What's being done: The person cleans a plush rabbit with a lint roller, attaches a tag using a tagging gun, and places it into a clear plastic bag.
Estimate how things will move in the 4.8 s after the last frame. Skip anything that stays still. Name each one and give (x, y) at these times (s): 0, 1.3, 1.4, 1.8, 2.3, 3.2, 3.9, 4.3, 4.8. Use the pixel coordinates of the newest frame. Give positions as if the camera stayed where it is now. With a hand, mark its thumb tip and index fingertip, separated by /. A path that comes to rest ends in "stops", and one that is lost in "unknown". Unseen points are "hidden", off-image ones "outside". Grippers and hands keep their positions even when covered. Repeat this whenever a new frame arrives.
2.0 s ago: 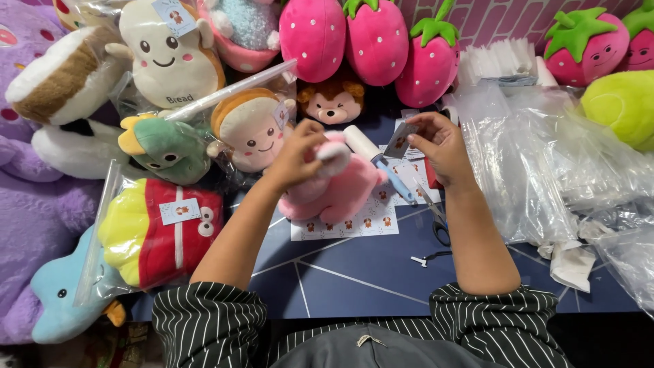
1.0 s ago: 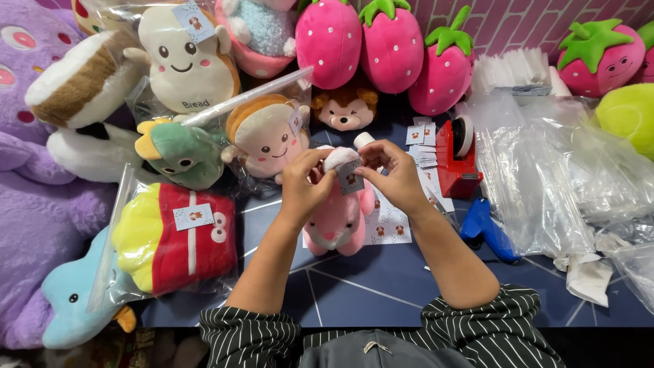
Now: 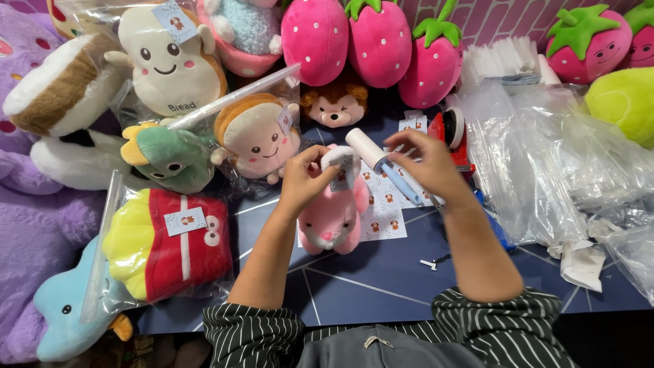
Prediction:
light blue paper tag: (341, 173) (341, 173) (341, 173) (346, 173) (351, 171) (360, 179) (355, 182) (355, 183) hidden
blue tagging gun: (496, 227) (481, 215) (484, 213) (448, 191) (400, 186) (396, 194) (389, 197) (388, 202) (386, 211)
left hand: (337, 169)/(335, 160) (339, 167)/(336, 159) (339, 166)/(336, 159) (343, 170)/(334, 162) (350, 167)/(342, 159) (362, 184)/(352, 165) (349, 172)/(345, 160) (345, 176)/(346, 167) (342, 185)/(349, 185)
right hand: (388, 158)/(386, 143) (487, 234)/(496, 211) (486, 227)/(494, 212) (418, 199)/(411, 194) (375, 197)/(370, 193) (365, 197)/(366, 196) (368, 200)/(365, 203) (362, 197)/(363, 204) (365, 203)/(368, 214)

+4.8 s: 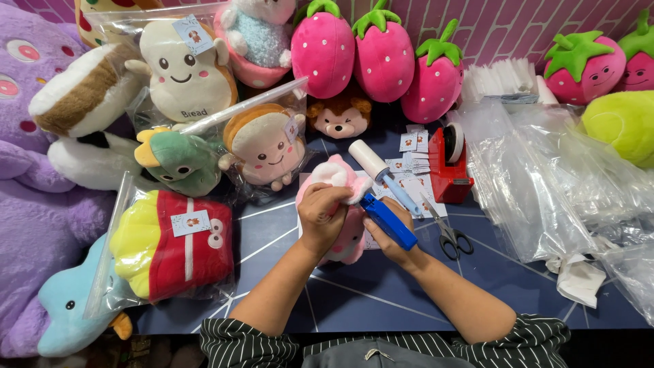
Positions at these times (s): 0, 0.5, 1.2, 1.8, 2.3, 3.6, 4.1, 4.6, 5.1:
pink plush rabbit: (339, 218) (340, 220) (340, 221) (341, 222) (340, 219) (334, 213) (332, 209) (333, 208) (332, 194)
light blue paper tag: hidden hidden hidden hidden (352, 181) (364, 194) (366, 181) (365, 192) hidden
blue tagging gun: (387, 222) (389, 218) (391, 212) (388, 217) (390, 241) (486, 254) (494, 254) stops
left hand: (345, 197)/(353, 196) (349, 194)/(353, 192) (356, 199)/(358, 191) (353, 197)/(354, 184) (341, 183)/(340, 167) (326, 166)/(333, 146) (309, 177)/(314, 163) (300, 202)/(305, 182) (300, 189)/(304, 181)
right hand: (367, 214)/(370, 225) (363, 212)/(369, 223) (366, 208)/(369, 215) (364, 214)/(368, 224) (368, 242)/(370, 235) (469, 224)/(466, 209) (367, 189)/(369, 160) (372, 224)/(374, 187) (362, 204)/(376, 176)

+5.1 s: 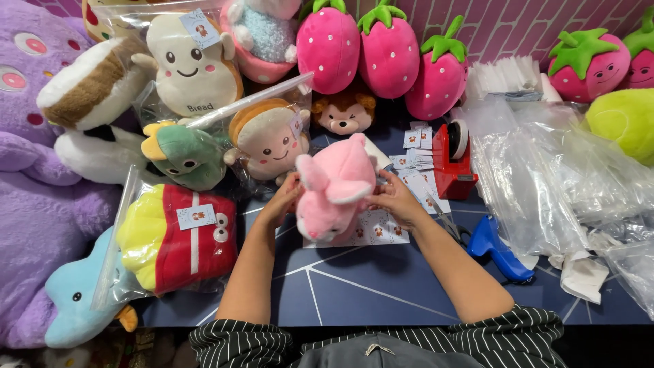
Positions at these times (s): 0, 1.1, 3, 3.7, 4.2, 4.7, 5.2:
pink plush rabbit: (335, 189) (326, 187) (332, 177) stops
lint roller with blue handle: (384, 166) (393, 163) (405, 154) stops
clear plastic zip bag: hidden hidden hidden (360, 190) (364, 184) (389, 227) (387, 243)
left hand: (303, 184)/(307, 176) (287, 204)/(293, 166) (294, 186)/(285, 157) (270, 196)/(297, 184) (324, 203)/(326, 186) (341, 229)/(339, 193) (344, 237)/(345, 214)
right hand: (365, 199)/(379, 171) (395, 186)/(403, 181) unknown

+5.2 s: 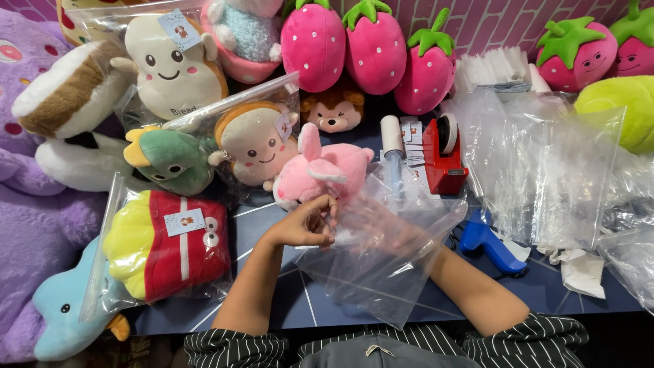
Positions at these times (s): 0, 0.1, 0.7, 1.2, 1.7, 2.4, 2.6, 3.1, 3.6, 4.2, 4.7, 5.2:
pink plush rabbit: (323, 174) (323, 174) (323, 174) (323, 174) (323, 174) (323, 174) (321, 181) (453, 99) (527, 127) (534, 155) (522, 156) (499, 169)
light blue paper tag: hidden hidden (332, 187) hidden hidden hidden hidden (440, 120) (580, 157) (590, 189) (578, 191) (542, 196)
clear plastic zip bag: (378, 245) (378, 246) (330, 223) (330, 255) (335, 262) (329, 262) (328, 260) (349, 223) (346, 259) (353, 255) (345, 262) (329, 249)
left hand: (334, 241)/(334, 218) (333, 242)/(335, 222) (235, 268)/(216, 195) (252, 230)/(237, 187) (260, 264)/(261, 186) (279, 226)/(278, 192) (283, 217)/(283, 186) (337, 176)/(340, 143) (327, 274)/(313, 230) (289, 232)/(319, 219) (269, 219)/(262, 209) (321, 217)/(316, 198)
right hand: (397, 251)/(356, 192) (403, 252)/(354, 199) (434, 188)/(439, 190) (419, 198)/(409, 185) (412, 202)/(393, 193) (357, 193)/(348, 139) (344, 201)/(328, 148) (446, 147)/(488, 108) (512, 168)/(561, 130) (523, 197)/(566, 160) (502, 199)/(546, 164) (479, 201)/(518, 165)

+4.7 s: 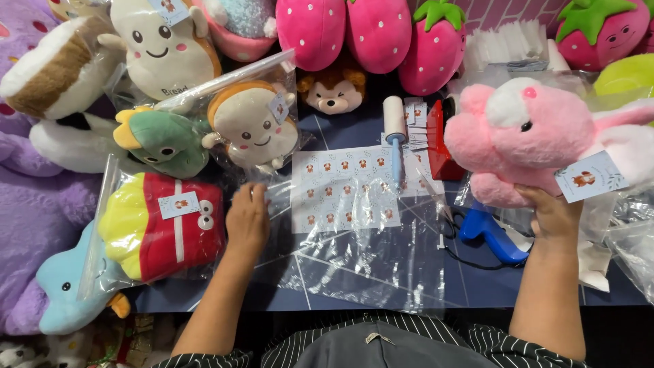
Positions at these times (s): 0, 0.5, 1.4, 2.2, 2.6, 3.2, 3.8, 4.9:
pink plush rabbit: (531, 138) (503, 151) (467, 185) (428, 208) (407, 203) (388, 192) (356, 177) (334, 167)
light blue paper tag: (589, 176) (549, 181) (516, 206) (432, 231) (396, 218) (364, 206) (314, 203) (287, 193)
clear plastic zip bag: (342, 245) (325, 232) (293, 227) (285, 228) (285, 226) (291, 224) (275, 235) (277, 233)
left hand: (266, 200)/(259, 191) (318, 199)/(312, 180) (352, 223)/(373, 217) (350, 209)/(352, 209) (365, 218)/(353, 189) (371, 229)/(339, 166) (348, 203)/(320, 160) (327, 199)/(303, 162)
right hand: (507, 183)/(556, 147) (482, 185)/(526, 147) (481, 217)/(493, 180) (464, 228)/(457, 179) (441, 223)/(440, 165) (422, 199)/(416, 143) (404, 169)/(422, 133) (386, 187)/(388, 190)

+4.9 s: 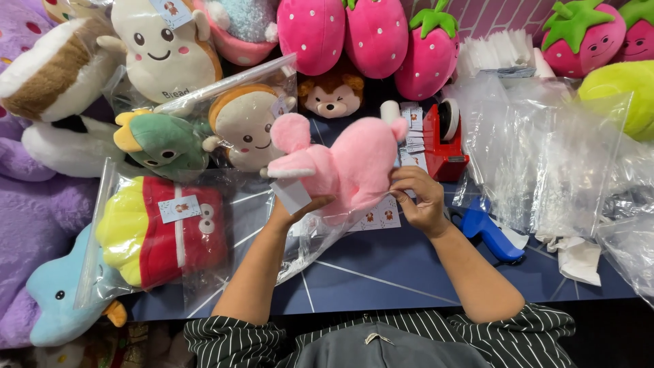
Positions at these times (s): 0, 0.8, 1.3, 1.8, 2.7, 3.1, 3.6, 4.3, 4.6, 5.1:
pink plush rabbit: (339, 169) (364, 209) (369, 216) (367, 221) (359, 225) (359, 230) (364, 238) (349, 231) (347, 214) (336, 192)
light blue paper tag: (292, 194) hidden hidden hidden hidden hidden hidden hidden (280, 220) (302, 193)
clear plastic zip bag: (281, 235) (300, 217) (300, 204) (298, 203) (292, 197) (292, 193) (294, 190) (316, 178) (329, 161) (334, 141)
left hand: (330, 201)/(305, 165) (338, 220)/(333, 174) (339, 220)/(345, 184) (339, 211)/(345, 176) (336, 221)/(339, 178) (345, 216)/(341, 177) (339, 227)/(347, 205) (328, 196)/(332, 173) (335, 202)/(325, 164) (330, 194)/(306, 163)
right hand: (389, 189)/(391, 191) (405, 171)/(386, 164) (404, 176)/(384, 171) (398, 186)/(378, 189) (400, 198)/(384, 185) (401, 208)/(380, 208) (373, 210)/(373, 201) (397, 224)/(384, 208) (388, 212)/(392, 191) (368, 200)/(376, 196)

